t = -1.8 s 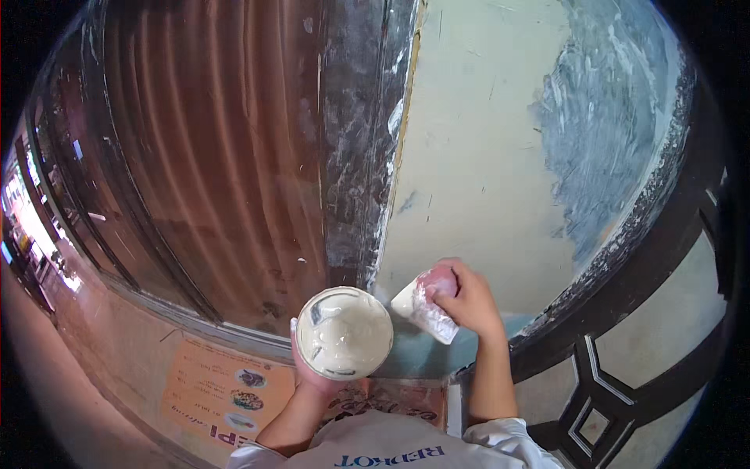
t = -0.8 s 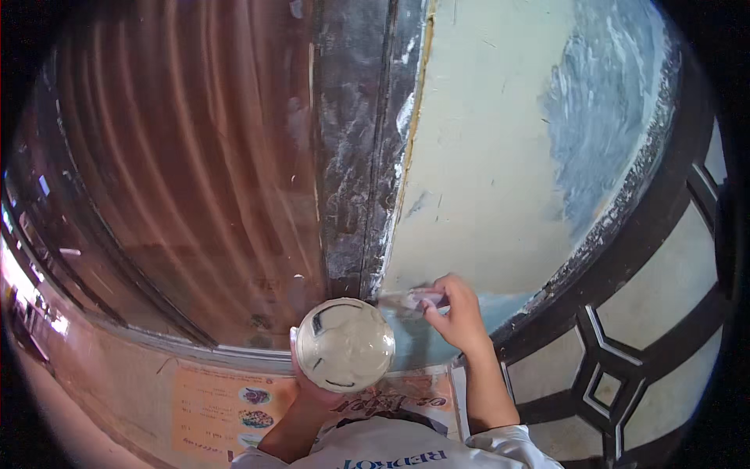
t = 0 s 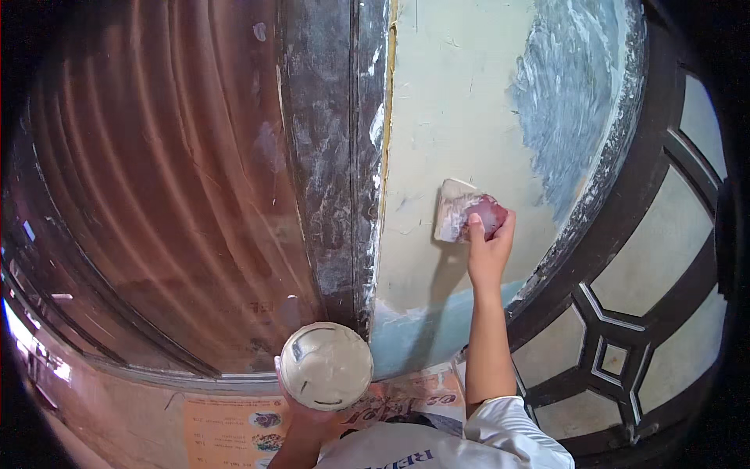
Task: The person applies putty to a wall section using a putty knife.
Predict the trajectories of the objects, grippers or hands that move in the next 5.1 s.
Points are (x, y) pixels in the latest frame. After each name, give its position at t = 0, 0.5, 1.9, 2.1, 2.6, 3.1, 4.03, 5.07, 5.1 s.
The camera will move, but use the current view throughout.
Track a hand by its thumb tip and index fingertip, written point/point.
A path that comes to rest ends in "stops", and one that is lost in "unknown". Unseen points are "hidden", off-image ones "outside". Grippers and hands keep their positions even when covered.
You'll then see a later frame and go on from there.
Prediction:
round lid holding cream putty: (326, 366) (341, 363) (362, 358) (363, 358) (364, 359) (358, 362) (364, 363) (432, 316) (436, 315)
putty knife with red grip: (468, 213) (419, 259) (461, 222) (477, 215) (469, 222) (461, 226) (434, 233) (501, 278) (502, 276)
left hand: (279, 366)/(308, 341) (290, 360)/(320, 338) (311, 354)/(342, 327) (308, 357)/(341, 326) (308, 357)/(344, 327) (308, 361)/(338, 334) (313, 359)/(344, 333) (381, 308)/(416, 286) (385, 306)/(421, 284)
right hand: (468, 217)/(480, 211) (440, 255)/(448, 246) (468, 220)/(475, 211) (485, 214)/(491, 207) (478, 222)/(485, 214) (473, 222)/(481, 211) (458, 229)/(465, 217) (509, 273)/(504, 241) (510, 272)/(506, 240)

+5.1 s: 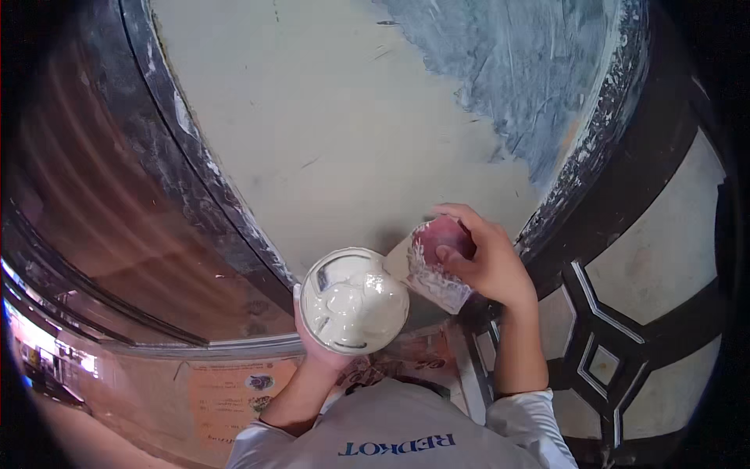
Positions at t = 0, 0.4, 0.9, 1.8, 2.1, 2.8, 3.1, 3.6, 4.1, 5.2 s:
round lid holding cream putty: (354, 301) (373, 297) (413, 304) (369, 302) (360, 302) (327, 294) (329, 299) (349, 300) (346, 296) (345, 304)
putty knife with red grip: (432, 263) (470, 255) (496, 258) (467, 262) (456, 261) (406, 284) (375, 265) (354, 252) (344, 281) (401, 259)
left hand: (294, 289)/(336, 264) (308, 294)/(354, 261) (353, 300)/(396, 273) (326, 307)/(353, 275) (316, 302)/(341, 272) (258, 318)/(301, 266) (265, 321)/(309, 269) (285, 298)/(336, 264) (315, 310)/(339, 268) (283, 287)/(346, 263)
right hand: (445, 257)/(441, 212) (487, 243)/(484, 204) (509, 245)/(505, 210) (482, 246)/(476, 213) (473, 249)/(465, 213) (421, 267)/(408, 235) (393, 267)/(372, 224) (380, 259)/(358, 229) (367, 282)/(345, 267) (415, 298)/(407, 286)

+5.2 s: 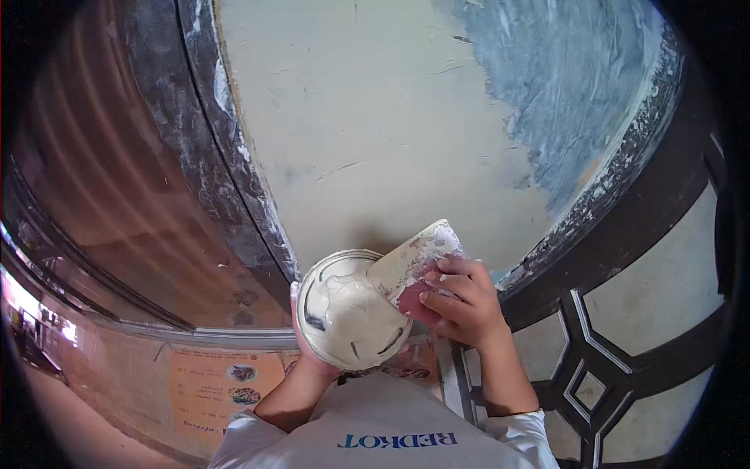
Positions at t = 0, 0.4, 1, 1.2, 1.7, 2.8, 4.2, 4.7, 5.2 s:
round lid holding cream putty: (354, 310) (361, 317) (391, 324) (400, 325) (416, 321) (332, 310) hidden hidden hidden
putty knife with red grip: (418, 271) (442, 268) (459, 284) (489, 272) (468, 302) (422, 276) (515, 245) (538, 215) (516, 210)
left hand: (292, 286)/(359, 268) (301, 291)/(361, 274) (335, 300)/(393, 282) (345, 303)/(401, 284) (359, 307)/(412, 281) (265, 311)/(314, 273) unknown
right hand: (426, 311)/(423, 299) (441, 307)/(450, 298) (476, 269)/(474, 237) (501, 261)/(501, 231) (481, 286)/(476, 253) (438, 273)/(432, 239) (521, 240)/(528, 238) (542, 209)/(549, 209) (528, 209)/(537, 206)

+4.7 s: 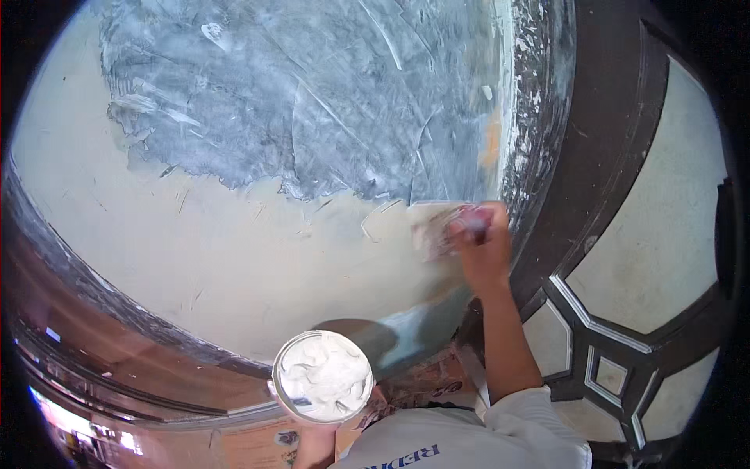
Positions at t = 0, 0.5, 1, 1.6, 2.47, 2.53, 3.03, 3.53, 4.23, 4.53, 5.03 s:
round lid holding cream putty: hidden hidden hidden hidden hidden (322, 372) hidden hidden (335, 371) (344, 367) (351, 363)
putty knife with red grip: (449, 229) (410, 241) (404, 247) (423, 232) (457, 249) (448, 247) (467, 257) (464, 249) (461, 267) (473, 277) (456, 276)
right hand: (448, 222)/(465, 212) (423, 234)/(442, 221) (416, 240)/(433, 226) (428, 231)/(445, 222) (472, 243)/(477, 240) (454, 241)/(464, 234) (474, 255)/(480, 252) (470, 241)/(472, 237) (470, 259)/(474, 258) (483, 274)/(487, 272) (466, 270)/(468, 252)

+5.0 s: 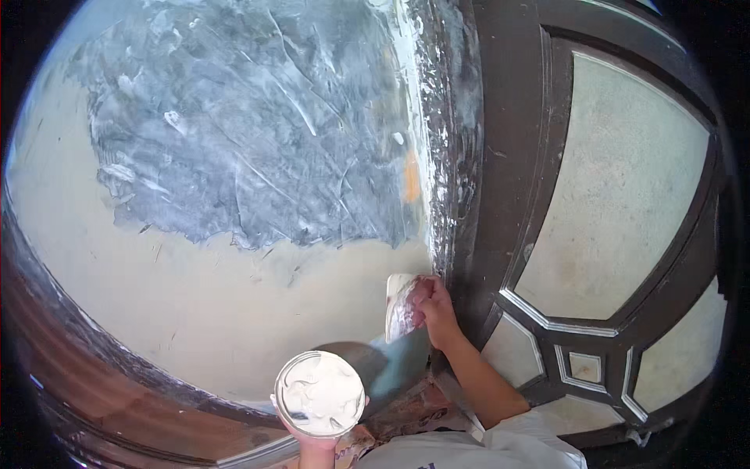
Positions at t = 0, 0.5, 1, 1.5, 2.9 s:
round lid holding cream putty: (320, 394) (299, 393) (277, 400) (246, 405) hidden
putty knife with red grip: (408, 305) (379, 314) (358, 338) (271, 377) (230, 231)
left hand: (273, 397)/(305, 366) (251, 404)/(277, 366) (226, 414)/(251, 372) (196, 423)/(216, 382) unknown
right hand: (416, 298)/(417, 282) (393, 312)/(385, 296) (371, 312)/(351, 298) (281, 353)/(252, 332) (223, 228)/(222, 172)

